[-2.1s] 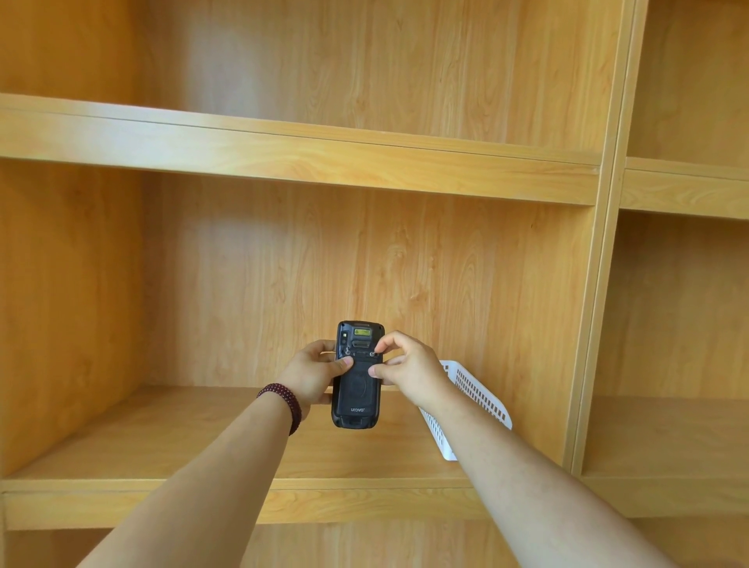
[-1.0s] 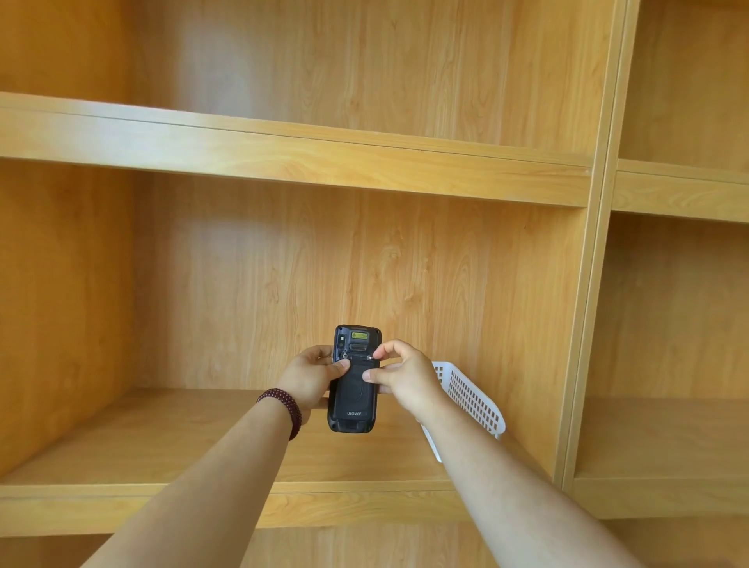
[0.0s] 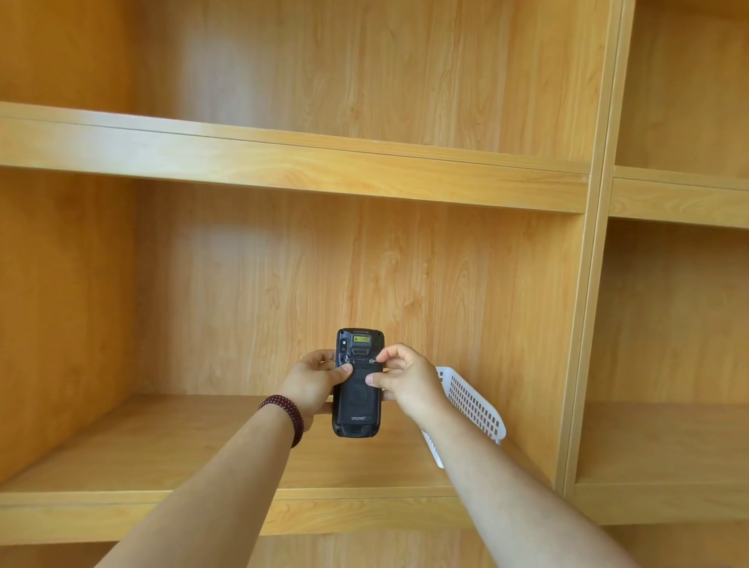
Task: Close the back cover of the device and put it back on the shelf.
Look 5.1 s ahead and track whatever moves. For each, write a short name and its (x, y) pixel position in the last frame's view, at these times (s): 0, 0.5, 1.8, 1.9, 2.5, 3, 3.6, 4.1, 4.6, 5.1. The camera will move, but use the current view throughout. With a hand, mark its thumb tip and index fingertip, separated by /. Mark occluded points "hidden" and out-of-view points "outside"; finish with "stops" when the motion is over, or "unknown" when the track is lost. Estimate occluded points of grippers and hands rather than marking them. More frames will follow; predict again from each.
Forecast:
left hand: (350, 367)/(349, 360) (352, 372)/(350, 365) (357, 364)/(352, 353) (357, 366)/(348, 341) (354, 368)/(355, 358) (344, 373)/(344, 365) (342, 369)/(344, 361) (342, 367)/(343, 360) (345, 362)/(345, 355) (347, 359)/(342, 353)
right hand: (368, 380)/(376, 365) (369, 385)/(377, 370) (371, 377)/(366, 361) (373, 377)/(368, 361) (374, 377)/(369, 362) (367, 379)/(363, 363) (364, 378)/(360, 364) (363, 375)/(360, 361) (365, 373)/(362, 357) (370, 368)/(367, 353)

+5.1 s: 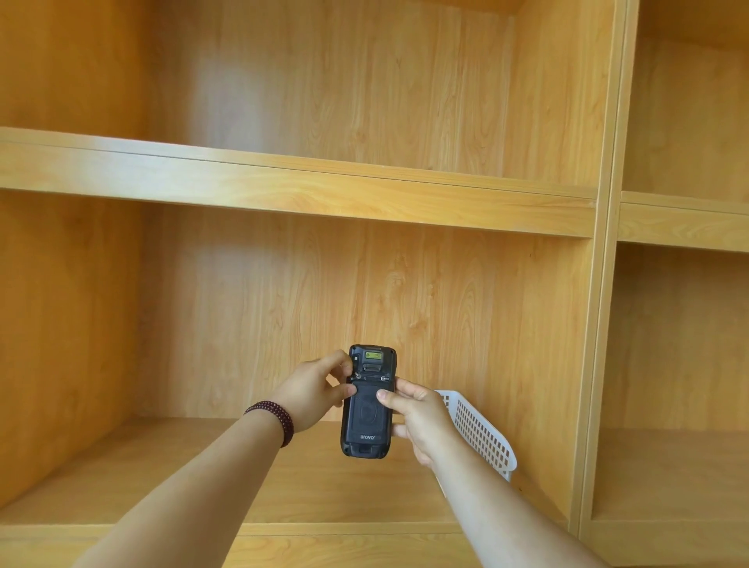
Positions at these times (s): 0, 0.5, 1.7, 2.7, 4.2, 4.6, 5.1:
black handheld scanner device: (369, 401) (365, 403) (360, 402) (358, 402) (355, 391) (352, 400) (345, 446)
left hand: (352, 385)/(347, 379) (348, 387)/(338, 390) (343, 384)/(343, 380) (342, 382)/(350, 380) (352, 424)/(341, 364) (345, 412)/(340, 388) (342, 446)/(331, 453)
right hand: (376, 395)/(373, 378) (372, 398)/(369, 382) (367, 395)/(364, 379) (365, 396)/(364, 379) (357, 406)/(353, 388) (354, 411)/(354, 401) (350, 441)/(355, 451)

